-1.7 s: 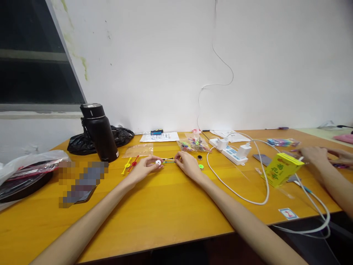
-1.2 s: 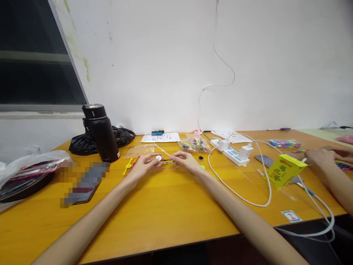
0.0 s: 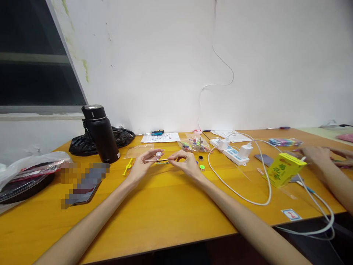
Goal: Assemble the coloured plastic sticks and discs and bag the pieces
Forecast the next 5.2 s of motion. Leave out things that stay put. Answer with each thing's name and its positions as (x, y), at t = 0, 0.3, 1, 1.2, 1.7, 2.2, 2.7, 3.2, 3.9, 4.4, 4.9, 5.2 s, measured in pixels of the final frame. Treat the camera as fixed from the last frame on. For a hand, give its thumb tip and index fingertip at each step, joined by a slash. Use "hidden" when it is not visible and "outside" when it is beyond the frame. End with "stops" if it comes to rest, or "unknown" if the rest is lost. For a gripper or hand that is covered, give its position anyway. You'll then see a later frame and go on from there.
white plastic stick: (158, 160) (157, 159) (158, 158) (158, 158) (158, 158) (157, 157) (158, 156) (152, 154) (126, 152) (128, 157) (129, 157) (127, 159)
left hand: (160, 156)/(162, 151) (160, 157)/(162, 152) (162, 159)/(163, 153) (161, 159)/(162, 153) (161, 159)/(161, 151) (160, 158)/(161, 154) (159, 156)/(160, 152) (154, 152)/(156, 151) (126, 154)/(127, 153) (127, 161)/(126, 164) (126, 162)/(125, 165) (127, 155)/(125, 155)
right hand: (169, 160)/(169, 160) (170, 159)/(170, 159) (170, 157)/(170, 157) (170, 158)/(170, 158) (168, 160)/(167, 160) (167, 160)/(166, 161) (162, 174)/(161, 174) (163, 176)/(162, 176) (164, 176)/(163, 177) (164, 176)/(163, 177) (165, 175)/(164, 176) (185, 158)/(184, 159)

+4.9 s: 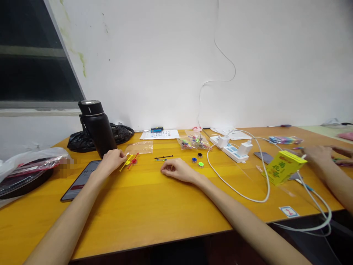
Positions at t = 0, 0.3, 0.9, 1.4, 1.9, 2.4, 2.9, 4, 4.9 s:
white plastic stick: (127, 154) (126, 156) (121, 161) stops
blue plastic disc: (194, 160) (191, 160) (184, 160) (163, 161) (160, 158) (159, 158) (158, 157) (156, 152) (158, 152)
blue plastic stick: (161, 160) (161, 160) (161, 160) (161, 160) (161, 160) (167, 158) (163, 153) (156, 153) (155, 155)
left hand: (125, 158)/(124, 161) (126, 152)/(124, 151) (159, 163)/(161, 164) (163, 162)/(163, 159) (161, 159)/(159, 156) (161, 159)/(159, 156) (160, 158)/(159, 154) (159, 157)/(159, 150) (160, 159)/(161, 150)
right hand: (164, 172)/(162, 172) (184, 155)/(183, 156) (183, 161)/(180, 160) (167, 161)/(162, 156) (175, 160)/(174, 160) (177, 159)/(177, 159) (178, 156)/(177, 157) (170, 157)/(170, 154) (169, 155)/(170, 155)

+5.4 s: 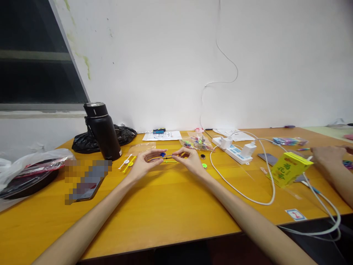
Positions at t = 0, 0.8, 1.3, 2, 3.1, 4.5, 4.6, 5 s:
blue plastic disc: (163, 155) (160, 155) (159, 154) (155, 151) hidden hidden hidden hidden
blue plastic stick: (162, 158) (160, 157) (159, 156) (155, 152) (144, 160) (144, 154) stops
green plastic disc: (205, 166) (205, 166) (205, 166) (205, 166) (205, 166) (165, 166) (162, 163) (156, 156)
left hand: (164, 160)/(165, 152) (163, 158)/(163, 151) (162, 156)/(161, 151) (157, 151)/(156, 147) (145, 158)/(143, 159) (166, 165)/(166, 160) (164, 162)/(164, 159) (159, 157)/(158, 153)
right hand: (173, 156)/(173, 155) (171, 159)/(171, 159) (169, 160)/(169, 159) (164, 176)/(162, 177) (169, 171)/(167, 171) (168, 167)/(164, 162) (172, 163)/(168, 159) (178, 161)/(177, 162)

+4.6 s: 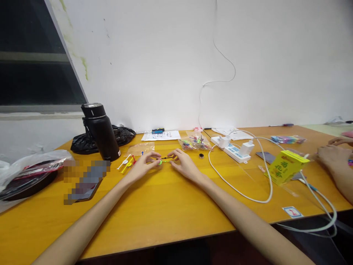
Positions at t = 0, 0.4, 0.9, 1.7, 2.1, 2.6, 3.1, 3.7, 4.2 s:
green plastic disc: (160, 162) (154, 156) (152, 152) (154, 154) (155, 154) (156, 154) stops
green plastic stick: (167, 161) (167, 161) (165, 147) (166, 156) (166, 147) (161, 150) (157, 154) stops
left hand: (162, 162)/(162, 158) (158, 156)/(156, 152) (155, 153)/(154, 149) (158, 154)/(157, 151) (158, 154)/(157, 151) (157, 154)/(158, 150) (160, 157)/(161, 150) stops
right hand: (170, 162)/(166, 158) (176, 160)/(175, 161) (174, 153)/(173, 155) (175, 153)/(174, 150) (173, 154)/(174, 153) (170, 158)/(171, 157) (168, 161)/(170, 160) (167, 161)/(169, 160) (165, 163)/(167, 162)

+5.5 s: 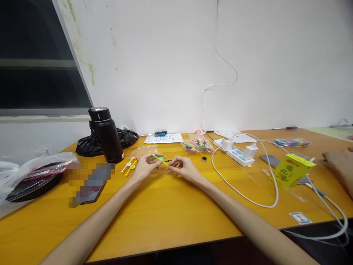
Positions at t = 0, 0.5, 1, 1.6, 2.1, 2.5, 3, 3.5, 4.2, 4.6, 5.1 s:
green plastic disc: (161, 158) (144, 146) (151, 161) (149, 168) stops
green plastic stick: (161, 160) (145, 146) (152, 162) (149, 168) stops
black plastic disc: (205, 158) (205, 158) (205, 158) (205, 158) (205, 158) (205, 158) hidden hidden (180, 157) (170, 167) (172, 171)
left hand: (165, 161)/(163, 157) (145, 144)/(146, 143) (154, 160)/(152, 161) (151, 166)/(149, 167) (149, 166)/(146, 170) (151, 156)/(146, 163) (153, 155)/(147, 163) (155, 155)/(148, 164) (169, 168)/(171, 166) (171, 169)/(171, 168) (174, 171)/(175, 172)
right hand: (168, 168)/(169, 168) (169, 171)/(168, 170) (169, 170)/(168, 170) (170, 171)/(168, 170) (173, 170)/(171, 169) (185, 162)/(182, 162) (197, 158)/(196, 156) (204, 158)/(201, 157) (178, 158)/(177, 158) (170, 170)/(167, 167) (177, 161)/(171, 159)

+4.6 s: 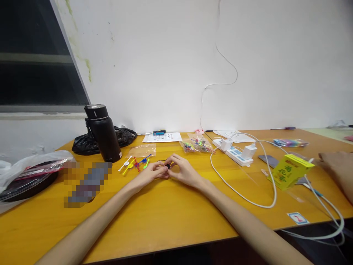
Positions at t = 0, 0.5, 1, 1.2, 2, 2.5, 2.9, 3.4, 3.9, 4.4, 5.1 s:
black plastic disc: (168, 166) (170, 171) (164, 161) (164, 161) (163, 160) (165, 161) (162, 157) stops
black plastic stick: (162, 160) (162, 160) (162, 160) (171, 162) (174, 164) (172, 154) (162, 159) (162, 158) (164, 159) (166, 156) (160, 134)
left hand: (169, 168)/(169, 168) (172, 171)/(173, 171) (166, 161)/(167, 160) (166, 161)/(167, 159) (164, 159)/(165, 158) (165, 161)/(167, 159) (162, 158)/(163, 153) (164, 162)/(164, 152) (164, 162)/(164, 151) (165, 160)/(164, 152) (164, 159)/(164, 156)
right hand: (168, 170)/(165, 167) (175, 160)/(170, 159) (178, 163)/(174, 159) (178, 162)/(176, 162) (179, 163)/(180, 163) (178, 159)/(178, 160) (172, 161)/(176, 161) (171, 161)/(171, 160) (171, 160)/(172, 160) (171, 161)/(171, 161) (169, 164)/(169, 163)

